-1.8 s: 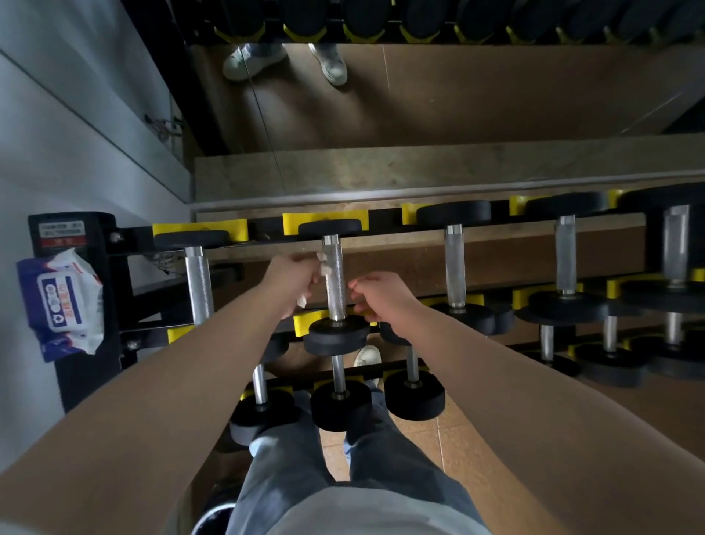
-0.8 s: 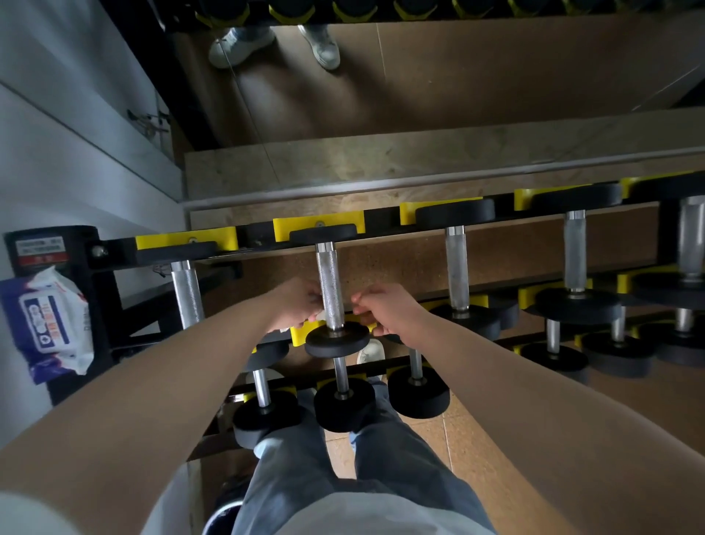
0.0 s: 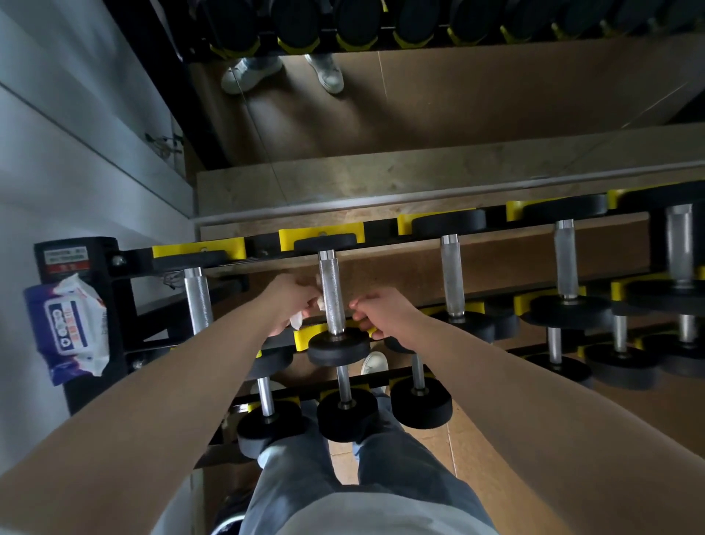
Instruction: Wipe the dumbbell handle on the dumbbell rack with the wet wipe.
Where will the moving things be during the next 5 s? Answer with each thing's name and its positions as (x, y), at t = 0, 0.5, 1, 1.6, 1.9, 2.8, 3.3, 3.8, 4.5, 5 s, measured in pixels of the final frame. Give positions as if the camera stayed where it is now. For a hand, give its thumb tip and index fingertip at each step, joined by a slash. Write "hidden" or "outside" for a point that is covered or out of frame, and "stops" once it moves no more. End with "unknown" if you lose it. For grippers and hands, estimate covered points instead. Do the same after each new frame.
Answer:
small crumpled wet wipe: (319, 296) (329, 321) (335, 269) (335, 266) (347, 323) (321, 285) (311, 277) (326, 288) (380, 328) (468, 328)
larger white wet wipe: (296, 320) (290, 353) (289, 343) (287, 353) (290, 355) (287, 349) (276, 356) (284, 366) (329, 385) (415, 383)
left hand: (314, 299)/(318, 301) (329, 329)/(323, 327) (318, 299)/(321, 293) (319, 304)/(322, 316) (320, 308)/(326, 306) (315, 298)/(320, 308) (304, 307)/(310, 309) (310, 315)/(313, 316) (353, 334)/(360, 329) (459, 333)/(459, 328)
right hand: (357, 304)/(349, 304) (356, 306)/(347, 305) (332, 273)/(334, 257) (340, 263)/(341, 257) (353, 323)/(349, 329) (326, 285)/(318, 275) (321, 277)/(320, 277) (339, 292)/(329, 288) (380, 340)/(381, 327) (467, 337)/(467, 320)

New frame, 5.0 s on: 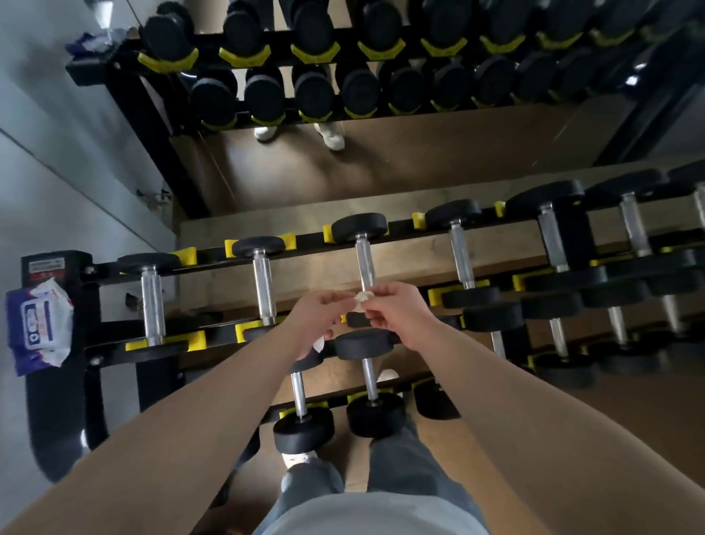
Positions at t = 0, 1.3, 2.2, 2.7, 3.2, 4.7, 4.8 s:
small crumpled wet wipe: (362, 297) (380, 290) (373, 249) (371, 246) (365, 265) (363, 286) (366, 298)
larger white wet wipe: (319, 343) (338, 303) (331, 314) (328, 321) (321, 328) stops
left hand: (352, 299)/(355, 297) (358, 263)/(354, 266) (349, 273)/(349, 279) (347, 281)/(346, 285) (340, 288)/(340, 295) (336, 297)/(339, 304) (341, 293)/(343, 297)
right hand: (360, 303)/(363, 291) (386, 293)/(382, 299) (371, 250)/(371, 246) (372, 240)/(370, 237) (369, 265)/(362, 260) (377, 291)/(363, 288) (378, 297)/(364, 301)

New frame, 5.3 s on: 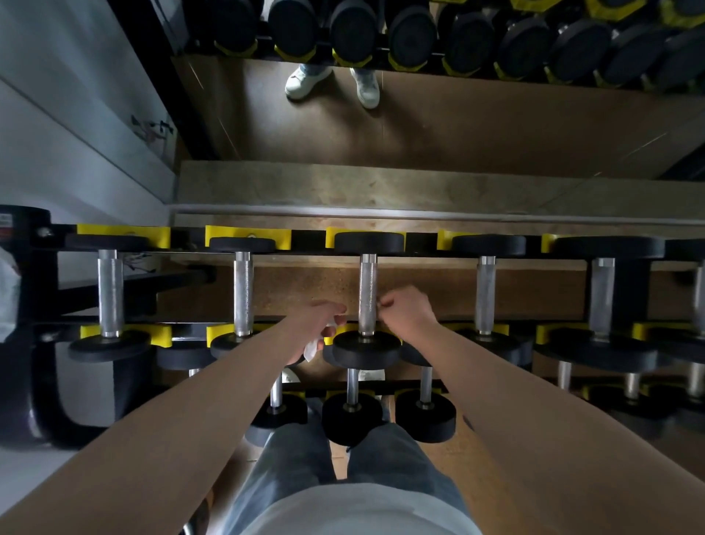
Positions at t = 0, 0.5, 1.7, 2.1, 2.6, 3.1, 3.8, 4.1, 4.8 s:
small crumpled wet wipe: hidden hidden hidden (379, 277) (355, 275) (353, 314) hidden hidden (358, 299)
larger white wet wipe: (311, 350) (304, 343) (306, 345) hidden hidden hidden hidden hidden (316, 335)
left hand: (345, 307)/(344, 313) (339, 304)/(339, 307) (336, 321)/(348, 310) (363, 283)/(365, 279) (352, 268)/(353, 269) (352, 302)/(353, 313) (359, 318)/(363, 324) (347, 280)/(358, 272) (355, 305)/(352, 303)
right hand: (381, 309)/(372, 314) (378, 292)/(369, 287) (383, 325)/(371, 322) (382, 285)/(379, 276) (383, 283)/(371, 274) (404, 298)/(395, 294) (404, 311)/(395, 304) (402, 307)/(393, 300) (392, 312)/(383, 305)

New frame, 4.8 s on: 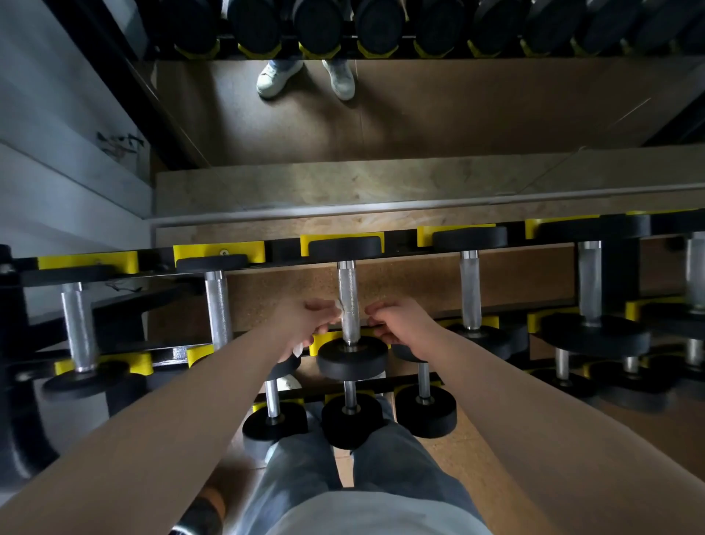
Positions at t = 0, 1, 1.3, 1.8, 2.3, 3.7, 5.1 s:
small crumpled wet wipe: (339, 307) (345, 296) (356, 333) hidden hidden hidden (410, 375)
larger white wet wipe: (298, 349) (316, 327) hidden hidden hidden (317, 357) (363, 420)
left hand: (337, 314)/(334, 312) (343, 293)/(339, 294) (357, 331)/(351, 331) (343, 336)/(335, 352) (353, 338)/(351, 341) (337, 315)/(339, 307) (414, 366)/(407, 365)
right hand: (376, 317)/(365, 311) (371, 301)/(363, 301) (370, 309)/(363, 309) (374, 314)/(366, 311) (373, 311)/(366, 309) (367, 335)/(363, 337) (411, 386)/(407, 362)

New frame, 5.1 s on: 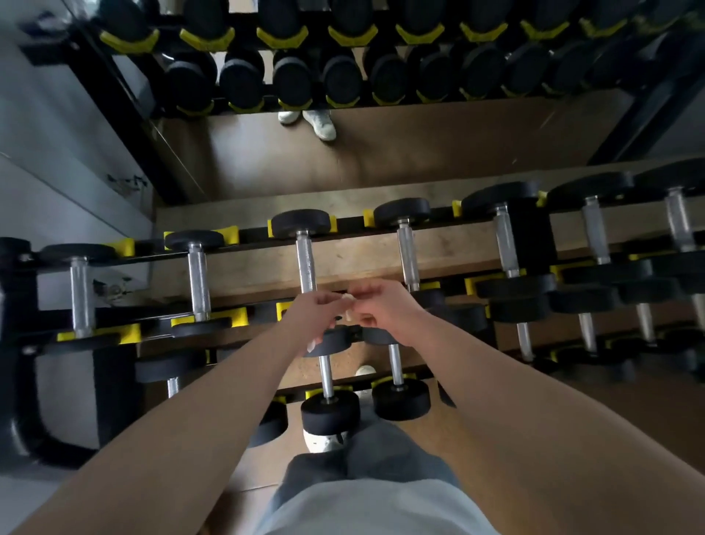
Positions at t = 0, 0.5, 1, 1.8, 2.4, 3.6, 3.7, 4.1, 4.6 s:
small crumpled wet wipe: (348, 303) (376, 285) (423, 245) (418, 250) hidden hidden hidden (403, 259) (422, 240)
larger white wet wipe: (312, 344) (343, 326) (400, 292) (380, 291) (383, 298) (374, 304) (371, 305) (372, 304) (377, 301)
left hand: (351, 295)/(348, 301) (377, 283)/(373, 286) (414, 255)/(420, 249) (393, 257)/(397, 251) (400, 263)/(402, 263) (391, 263)/(389, 268) stops
right hand: (348, 311)/(345, 294) (381, 279)/(376, 274) (419, 243)/(419, 236) (418, 249)/(416, 246) (420, 251)/(413, 242) (412, 276)/(409, 277) (407, 249)/(405, 247) (407, 266)/(400, 261) (424, 238)/(421, 235)

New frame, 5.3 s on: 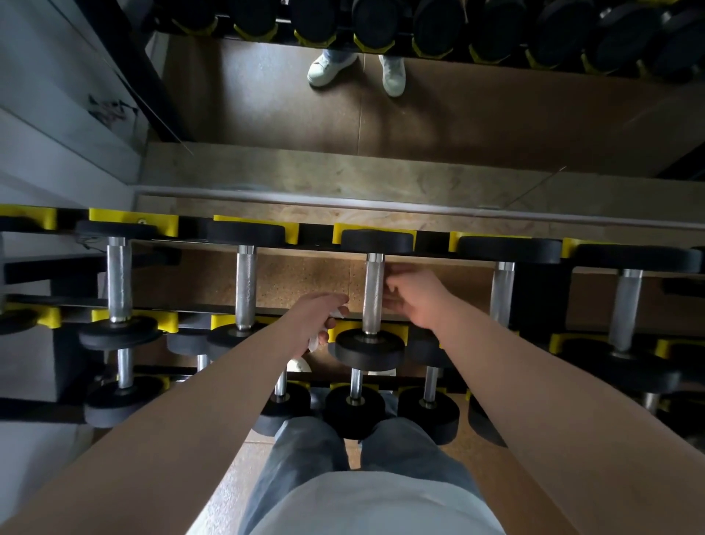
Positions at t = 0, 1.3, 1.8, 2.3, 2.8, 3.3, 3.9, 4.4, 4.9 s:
small crumpled wet wipe: hidden (387, 271) hidden hidden hidden hidden (365, 283) hidden hidden
left hand: (346, 299)/(346, 302) (350, 300)/(350, 303) (344, 310)/(348, 306) (343, 307)/(345, 305) (342, 309)/(346, 309) (351, 306)/(353, 308) (361, 269)/(356, 266) (353, 314)/(362, 319) (351, 314)/(360, 324)
right hand: (383, 286)/(376, 274) (385, 278)/(381, 272) (385, 278)/(379, 269) (386, 321)/(374, 317) (382, 327)/(377, 327) (382, 326)/(378, 321) (372, 283)/(363, 274) (402, 288)/(391, 286) (418, 308)/(405, 304)

